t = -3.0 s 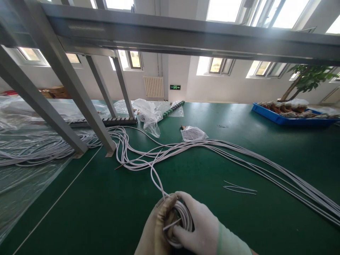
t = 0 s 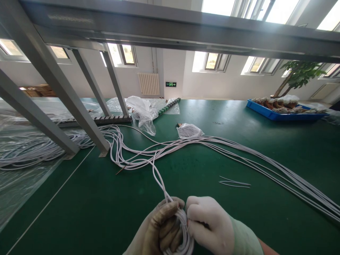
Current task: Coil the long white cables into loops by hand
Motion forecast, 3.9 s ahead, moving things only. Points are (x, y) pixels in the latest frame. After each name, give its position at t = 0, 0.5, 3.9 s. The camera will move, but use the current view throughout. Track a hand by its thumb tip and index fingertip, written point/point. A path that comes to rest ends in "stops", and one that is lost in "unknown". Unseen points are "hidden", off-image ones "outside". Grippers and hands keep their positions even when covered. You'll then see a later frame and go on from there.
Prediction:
white twist tie: (186, 220) hidden (185, 212)
right hand: (188, 224)/(202, 230) (189, 228)/(195, 232) (185, 211)/(191, 218)

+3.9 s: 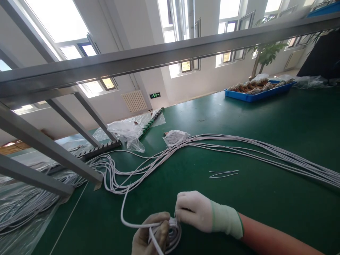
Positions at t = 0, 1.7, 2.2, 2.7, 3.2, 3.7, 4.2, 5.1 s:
coiled white cable: hidden hidden hidden (162, 233) (159, 217) (164, 223) (169, 223) (170, 226)
white twist tie: (175, 218) (172, 220) (176, 217) (168, 213) (165, 227) (161, 244) (168, 243) (171, 246)
right hand: (175, 218)/(182, 223) (172, 223)/(173, 222) (176, 206)/(182, 224) (168, 216)/(164, 221) (166, 225)/(158, 217) (167, 230)/(162, 223) (175, 220)/(168, 206) (172, 215)/(170, 215)

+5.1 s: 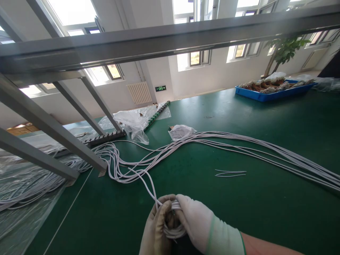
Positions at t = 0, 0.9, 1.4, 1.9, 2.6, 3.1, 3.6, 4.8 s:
coiled white cable: (174, 220) (175, 219) (174, 221) (173, 223) (174, 231) (177, 232) (181, 234) (180, 234)
white twist tie: (174, 239) hidden hidden hidden (169, 254) (173, 253) hidden hidden
white twist tie: (231, 175) (231, 175) (227, 176) (212, 191) (169, 206) (176, 212) hidden (187, 219)
right hand: (176, 208)/(173, 208) (174, 204)/(173, 210) (235, 178)/(232, 179) (220, 195)/(213, 194) (181, 212)/(174, 214) (181, 215)/(171, 194) (181, 208)/(171, 201) (188, 224)/(191, 221)

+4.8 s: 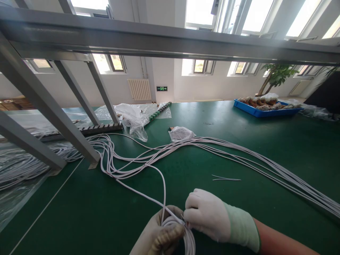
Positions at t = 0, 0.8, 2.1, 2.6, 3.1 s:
white twist tie: (185, 221) (189, 218) (187, 221) (187, 232) (183, 219)
left hand: (185, 220)/(182, 216) (186, 221)/(178, 211) (192, 226)/(185, 224) (195, 232)/(185, 223) (184, 218)/(174, 211)
right hand: (186, 226)/(187, 223) (188, 213)/(184, 204) (188, 210)/(194, 226) (186, 224)/(196, 229) (187, 224)/(180, 207)

